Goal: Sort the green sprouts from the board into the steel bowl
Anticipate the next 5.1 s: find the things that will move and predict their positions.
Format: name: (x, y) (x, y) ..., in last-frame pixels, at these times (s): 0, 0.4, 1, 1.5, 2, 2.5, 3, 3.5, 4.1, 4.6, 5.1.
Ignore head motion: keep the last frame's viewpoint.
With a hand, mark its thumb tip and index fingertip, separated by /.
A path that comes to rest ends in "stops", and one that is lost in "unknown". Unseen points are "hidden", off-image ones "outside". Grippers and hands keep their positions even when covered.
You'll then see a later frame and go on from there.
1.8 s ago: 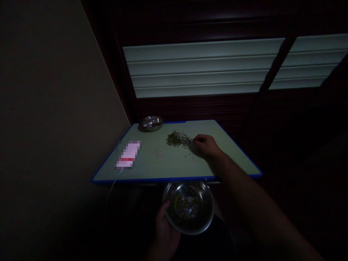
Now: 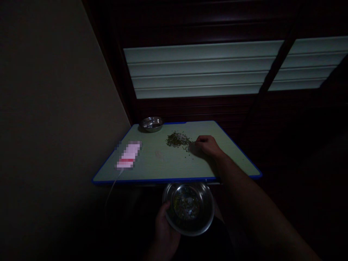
right hand: (197, 144)/(197, 146) (197, 144)/(197, 146) (196, 144)/(196, 146) (194, 144)/(195, 146) (194, 143)/(194, 146) (193, 144)/(192, 147) (194, 143)/(194, 146) (192, 144)/(192, 146) stops

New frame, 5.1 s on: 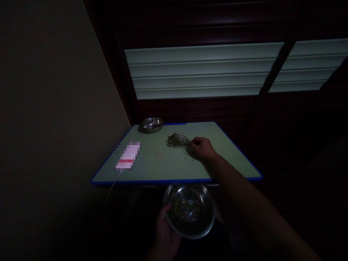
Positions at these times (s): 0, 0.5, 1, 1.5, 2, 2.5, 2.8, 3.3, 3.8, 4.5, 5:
clear plastic scraper: (189, 146) (187, 147) (185, 147) (182, 153) (185, 152) (188, 156) (186, 161) (184, 172) (183, 176) (195, 141) (193, 143)
small bunch of green sprouts: (186, 157) (186, 157) (186, 157) (186, 157) (186, 157) (189, 162) (188, 168) (185, 180) hidden hidden hidden
right hand: (191, 144)/(190, 146) (189, 144)/(188, 147) (185, 146)/(185, 148) (183, 152)/(184, 153) (191, 152)/(191, 149) (193, 158)/(194, 155) (190, 162)/(190, 159) (188, 172)/(187, 169) (190, 176)/(188, 172) (200, 139)/(198, 140) (196, 142)/(194, 142)

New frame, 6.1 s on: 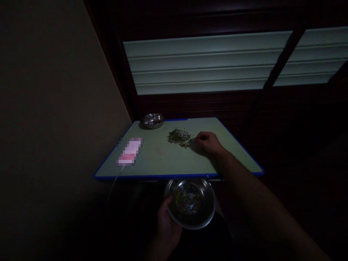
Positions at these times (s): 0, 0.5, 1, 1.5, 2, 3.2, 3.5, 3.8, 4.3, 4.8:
right hand: (196, 140)/(196, 141) (194, 141)/(195, 142) (195, 140)/(196, 142) (194, 141)/(195, 142) (194, 141)/(195, 142) (195, 142)/(197, 143) (195, 141)/(196, 143) (195, 141)/(195, 142) (193, 141)/(194, 143) (190, 144)/(192, 145)

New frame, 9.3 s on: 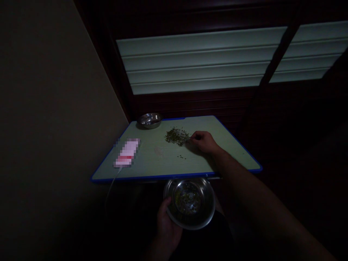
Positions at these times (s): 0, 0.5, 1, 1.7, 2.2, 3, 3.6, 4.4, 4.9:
clear plastic scraper: (189, 143) (187, 143) (186, 144) (187, 143) (186, 143) (183, 145) (178, 145) (180, 150) (189, 141)
right hand: (190, 140)/(191, 141) (189, 141)/(191, 142) (189, 141)/(190, 142) (190, 140)/(190, 141) (189, 141)/(189, 142) (187, 142)/(187, 143) (182, 144)/(180, 142) (185, 144)/(184, 144) (192, 138)/(191, 139)

